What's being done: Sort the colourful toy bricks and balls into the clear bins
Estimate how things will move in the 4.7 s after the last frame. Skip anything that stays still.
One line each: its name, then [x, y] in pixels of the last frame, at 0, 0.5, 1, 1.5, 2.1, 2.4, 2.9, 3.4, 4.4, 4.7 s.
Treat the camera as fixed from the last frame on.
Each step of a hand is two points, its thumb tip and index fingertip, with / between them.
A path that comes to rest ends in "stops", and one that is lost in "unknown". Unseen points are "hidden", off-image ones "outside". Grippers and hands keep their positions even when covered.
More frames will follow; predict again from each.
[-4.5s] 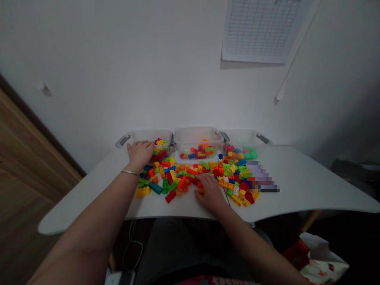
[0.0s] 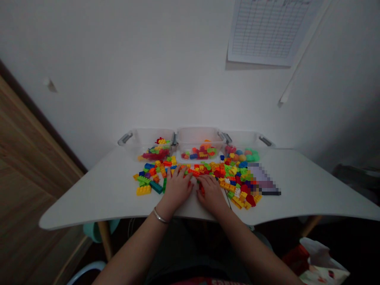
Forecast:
small light green brick: hidden hidden [196, 181] [196, 183] [180, 169] [157, 148] [153, 140] hidden hidden hidden
left hand: [192, 183]/[193, 176] [192, 183]/[193, 177] [191, 185]/[194, 178] [195, 189]/[196, 184] [183, 169]/[182, 167] [163, 148]/[160, 142] [152, 142]/[155, 138] [164, 145]/[164, 145] [195, 184]/[198, 183] [194, 185]/[197, 186]

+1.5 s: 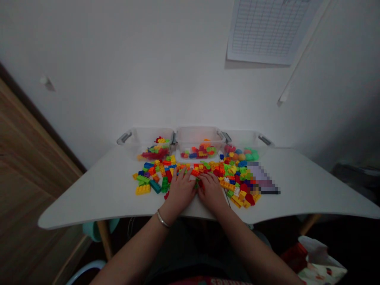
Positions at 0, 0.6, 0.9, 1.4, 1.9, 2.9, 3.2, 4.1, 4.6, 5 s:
small light green brick: [195, 183] [179, 168] [155, 148] [152, 140] hidden hidden hidden hidden hidden hidden
small round orange piece: hidden [193, 182] [193, 182] [193, 182] [193, 182] hidden hidden hidden [157, 143] [156, 142]
left hand: [194, 188]/[195, 184] [182, 169]/[181, 167] [162, 148]/[158, 141] [151, 141]/[153, 138] [162, 144]/[163, 144] [194, 184]/[197, 182] [193, 184]/[196, 185] [192, 174]/[195, 165] [159, 145]/[161, 141] [157, 142]/[160, 139]

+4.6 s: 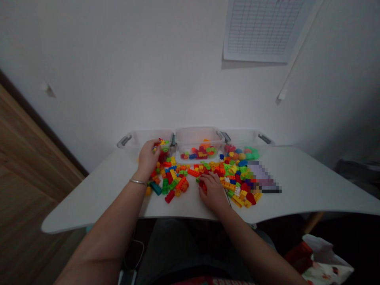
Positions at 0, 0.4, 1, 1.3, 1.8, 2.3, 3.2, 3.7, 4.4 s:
small light green brick: hidden hidden hidden hidden hidden hidden [183, 166] [181, 166] [154, 138]
left hand: [159, 147]/[161, 143] [157, 144]/[160, 141] [164, 150]/[163, 144] [171, 156]/[168, 144] [187, 177]/[188, 170] [179, 167]/[185, 164] [181, 168]/[185, 168] [182, 168]/[182, 167] [155, 140]/[154, 139]

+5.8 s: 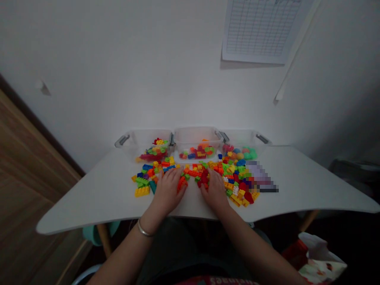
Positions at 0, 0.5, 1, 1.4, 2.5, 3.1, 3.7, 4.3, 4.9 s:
small light green brick: hidden hidden hidden [207, 161] [193, 181] [193, 178] [154, 142] hidden hidden
left hand: [183, 183]/[183, 167] [187, 192]/[189, 178] [185, 187]/[183, 178] [185, 187]/[183, 178] [186, 186]/[185, 175] [189, 175]/[189, 175] [153, 142]/[153, 141] [155, 146]/[157, 146] [173, 162]/[176, 152]
right hand: [204, 183]/[207, 168] [200, 183]/[201, 171] [213, 170]/[206, 165] [207, 167]/[205, 164] [195, 181]/[193, 177] [197, 183]/[194, 177] [200, 181]/[195, 178] [200, 182]/[197, 181] [203, 179]/[202, 169]

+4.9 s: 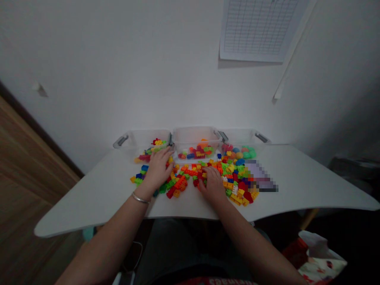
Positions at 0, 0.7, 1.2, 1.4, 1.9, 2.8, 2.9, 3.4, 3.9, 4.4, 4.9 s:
small light green brick: hidden hidden [204, 164] [204, 165] [202, 164] [188, 178] [188, 177] [156, 146] [158, 143] hidden hidden
left hand: [172, 162]/[174, 152] [189, 188]/[191, 178] [188, 187]/[190, 178] [188, 187]/[190, 178] [187, 187]/[190, 178] [188, 181]/[189, 177] [189, 180]/[190, 178] [157, 147]/[156, 145] [157, 143]/[160, 142] [160, 144]/[162, 146] [175, 172]/[174, 161]
right hand: [202, 178]/[201, 169] [202, 177]/[200, 168] [204, 165]/[202, 162] [203, 166]/[202, 163] [203, 166]/[200, 162] [192, 180]/[190, 181] [192, 180]/[190, 181] [192, 183]/[189, 185] [192, 184]/[190, 186] [192, 184]/[189, 186] [197, 179]/[194, 180]

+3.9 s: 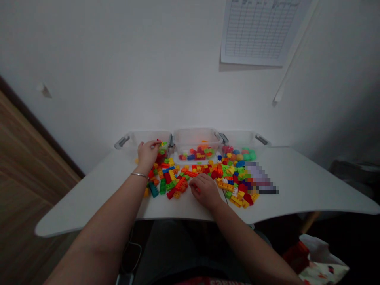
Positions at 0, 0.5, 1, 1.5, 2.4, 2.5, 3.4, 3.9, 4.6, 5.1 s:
small light green brick: hidden hidden hidden hidden [199, 163] [200, 162] [189, 162] [186, 168] [188, 176] [151, 143]
left hand: [159, 144]/[161, 144] [161, 146]/[163, 147] [176, 173]/[174, 162] [188, 190]/[190, 181] [185, 190]/[188, 181] [185, 190]/[188, 181] [186, 190]/[187, 181] [184, 190]/[186, 180] [184, 177]/[184, 175] [150, 143]/[151, 140]
right hand: [193, 185]/[190, 187] [193, 186]/[190, 188] [197, 181]/[195, 181] [199, 180]/[196, 178] [200, 163]/[200, 163] [200, 163]/[200, 163] [190, 165]/[189, 163] [187, 170]/[185, 165] [187, 182]/[186, 175] [187, 185]/[183, 179]

